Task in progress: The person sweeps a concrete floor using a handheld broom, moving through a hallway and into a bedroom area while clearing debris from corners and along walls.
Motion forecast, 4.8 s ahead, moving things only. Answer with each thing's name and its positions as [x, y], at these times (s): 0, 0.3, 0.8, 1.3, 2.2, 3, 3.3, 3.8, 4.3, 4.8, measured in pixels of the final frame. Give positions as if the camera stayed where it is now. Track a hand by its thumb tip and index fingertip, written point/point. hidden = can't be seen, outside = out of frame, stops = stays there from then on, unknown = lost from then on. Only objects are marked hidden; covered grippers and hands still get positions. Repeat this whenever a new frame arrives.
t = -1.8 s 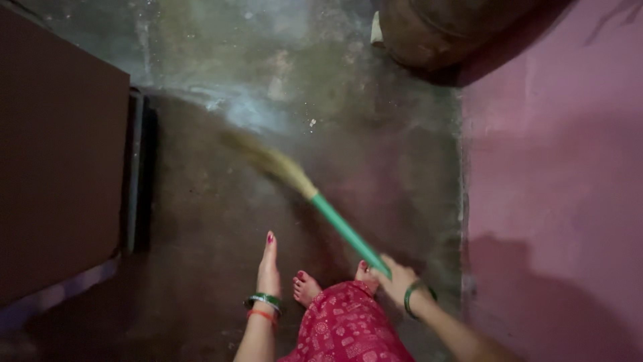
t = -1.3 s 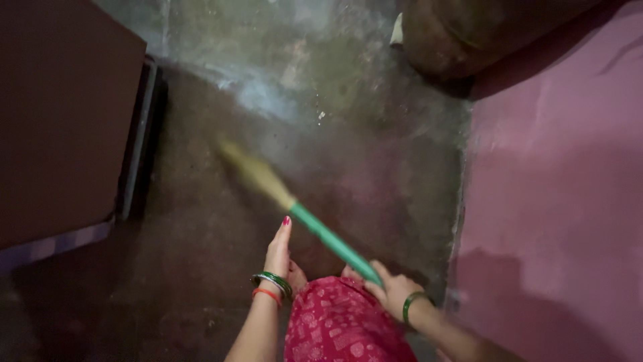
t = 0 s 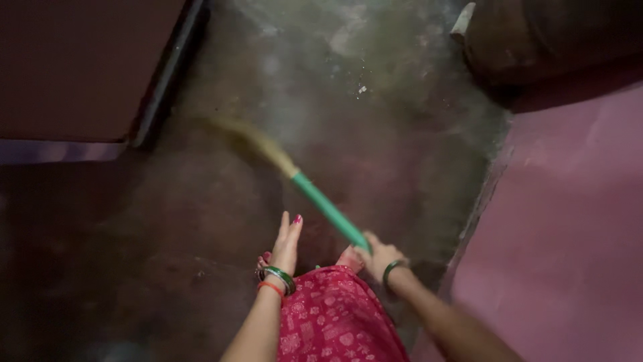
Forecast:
grass broom with green handle: [297, 177] [326, 122] [215, 284] [270, 150] [354, 160] [373, 190] [369, 93] [354, 150] [298, 105] [331, 61]
left hand: [298, 217]/[285, 212] [280, 215]/[278, 208] [215, 241]/[220, 236] [227, 221]/[214, 206] [287, 192]/[270, 182] [326, 162]/[306, 149] [324, 152]/[305, 140] [260, 93]/[251, 80] [234, 95]/[230, 89] [236, 85]/[232, 78]
right hand: [357, 246]/[367, 231] [364, 219]/[381, 202] [266, 311]/[274, 289] [302, 236]/[317, 224] [385, 251]/[400, 238] [401, 288]/[414, 275] [384, 195]/[399, 186] [266, 235]/[276, 234] [231, 165]/[225, 172] [255, 153]/[266, 161]

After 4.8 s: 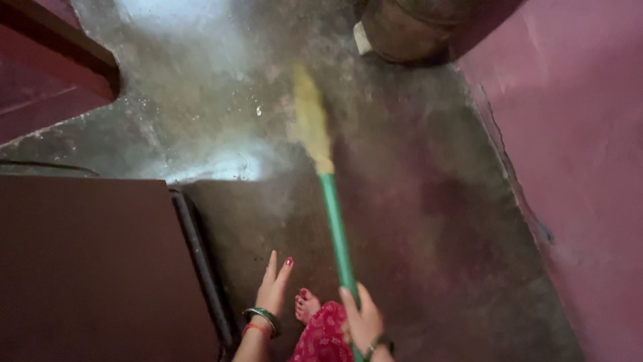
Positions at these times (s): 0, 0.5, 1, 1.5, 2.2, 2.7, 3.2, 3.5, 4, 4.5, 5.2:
grass broom with green handle: [327, 176] [363, 183] [377, 241] [297, 197] [413, 177] [398, 115] [306, 107] [343, 73] [270, 83] [272, 177] [248, 111]
left hand: [289, 261]/[273, 250] [296, 253]/[278, 240] [284, 268]/[269, 258] [272, 267]/[256, 256] [300, 229]/[281, 222] [309, 204]/[283, 201] [281, 197]/[272, 200] [276, 187]/[272, 189] [241, 179]/[244, 183] [226, 206]/[233, 209] [214, 198]/[193, 192]
right hand: [345, 294]/[350, 286] [369, 265]/[370, 267] [360, 340]/[347, 348] [304, 278]/[299, 295] [399, 240]/[395, 254] [401, 182]/[404, 198] [335, 194]/[336, 208] [348, 140]/[350, 157] [304, 160]/[313, 172] [275, 240]/[272, 257] [262, 208]/[262, 231]

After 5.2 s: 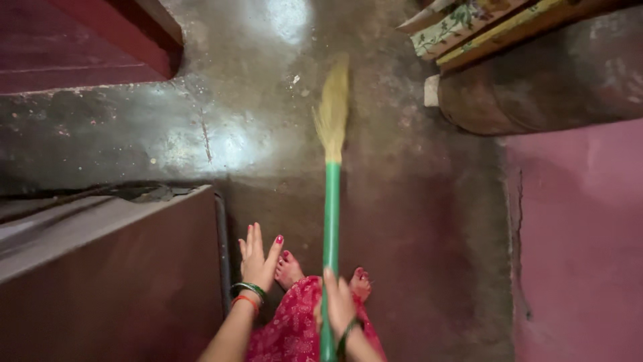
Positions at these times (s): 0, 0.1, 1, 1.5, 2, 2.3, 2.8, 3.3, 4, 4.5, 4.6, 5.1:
grass broom with green handle: [333, 165] [325, 199] [337, 172] [326, 103] [375, 80] [330, 78] [307, 142] [322, 87] [318, 115] [248, 152] [234, 141] [178, 145]
left hand: [279, 242]/[254, 224] [279, 241]/[253, 223] [271, 216]/[248, 204] [288, 187]/[265, 185] [305, 156]/[284, 156] [299, 170]/[278, 173] [257, 178]/[250, 186] [279, 171]/[260, 178] [281, 168]/[260, 176] [251, 160]/[235, 168] [246, 160]/[231, 167] [206, 132]/[190, 142]
right hand: [329, 270]/[319, 287] [321, 296]/[314, 312] [329, 256]/[324, 274] [345, 200]/[346, 214] [377, 156]/[374, 176] [355, 175]/[356, 192] [326, 224]/[317, 247] [379, 183]/[389, 190] [408, 171]/[412, 153] [344, 156]/[342, 138] [326, 156]/[328, 139] [286, 143]/[274, 128]

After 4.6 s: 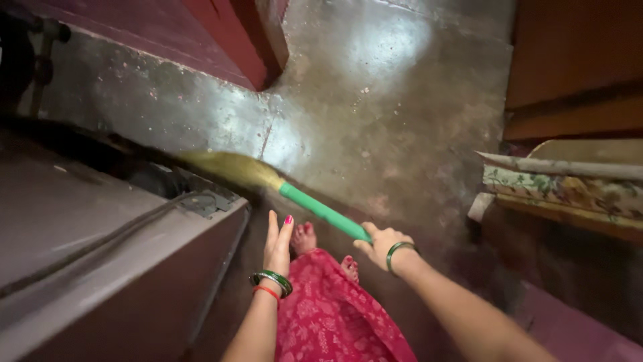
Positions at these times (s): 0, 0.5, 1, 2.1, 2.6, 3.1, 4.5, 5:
grass broom with green handle: [285, 189] [239, 174] [227, 142] [263, 120] [179, 116] [262, 138] [326, 196] [368, 162]
left hand: [288, 220]/[272, 211] [267, 180]/[250, 174] [240, 172]/[240, 173] [236, 186]/[257, 181] [236, 192]/[253, 188] [265, 189]/[260, 189] [310, 185]/[286, 176] [328, 179]/[316, 178]
right hand: [358, 244]/[366, 226] [328, 217]/[325, 195] [321, 222]/[318, 199] [342, 212]/[344, 199] [262, 181]/[271, 176] [332, 233]/[338, 240] [385, 291]/[402, 291] [400, 247]/[409, 233]

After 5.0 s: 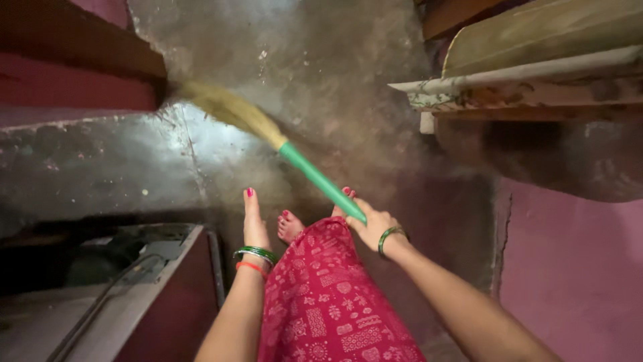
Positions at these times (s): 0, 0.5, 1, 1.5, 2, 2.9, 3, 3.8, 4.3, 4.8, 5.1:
grass broom with green handle: [286, 150] [316, 166] [324, 94] [303, 130] [307, 2] [290, 105] [283, 71] [368, 76] outside [356, 116] [296, 31]
left hand: [250, 192]/[246, 188] [254, 186]/[246, 183] [286, 178]/[273, 177] [293, 161]/[278, 159] [269, 130]/[258, 136] [242, 130]/[254, 143] [241, 129]/[247, 142] [226, 85]/[216, 79] [229, 105]/[224, 107] [237, 102]/[233, 102] [234, 109]/[228, 110]
right hand: [350, 218]/[356, 198] [389, 243]/[396, 220] [380, 173]/[390, 154] [364, 202]/[368, 185] [342, 96]/[353, 96] [295, 189]/[277, 204] [292, 161]/[274, 179] [344, 174]/[331, 189] [302, 99]/[298, 122] [324, 166]/[304, 180] [282, 123]/[275, 143]

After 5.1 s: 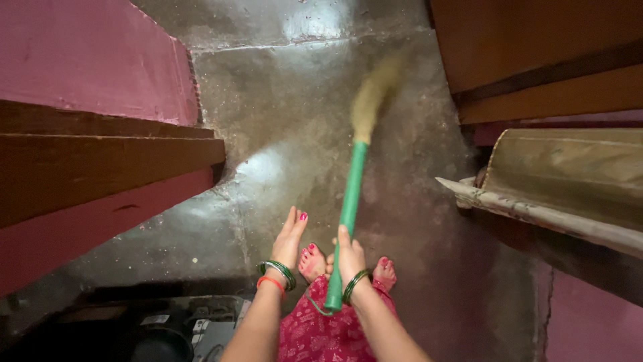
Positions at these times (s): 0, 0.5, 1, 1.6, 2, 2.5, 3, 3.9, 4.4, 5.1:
grass broom with green handle: [360, 145] [364, 213] [321, 113] [315, 153] [311, 150] [309, 86] [329, 131] [305, 66] [303, 118] [314, 89]
left hand: [303, 215]/[291, 207] [291, 211]/[282, 205] [279, 207]/[270, 201] [307, 186]/[298, 184] [312, 172]/[302, 170] [312, 134]/[304, 134] [313, 149]/[307, 152] [269, 86]/[268, 94] [266, 104]/[267, 112] [261, 81]/[261, 91]
right hand: [346, 228]/[335, 241] [348, 298]/[334, 314] [336, 221]/[332, 239] [384, 225]/[399, 226] [398, 222]/[409, 219] [383, 181]/[398, 182] [403, 197]/[418, 198] [375, 150]/[395, 154] [379, 179]/[398, 181] [403, 140]/[422, 140]

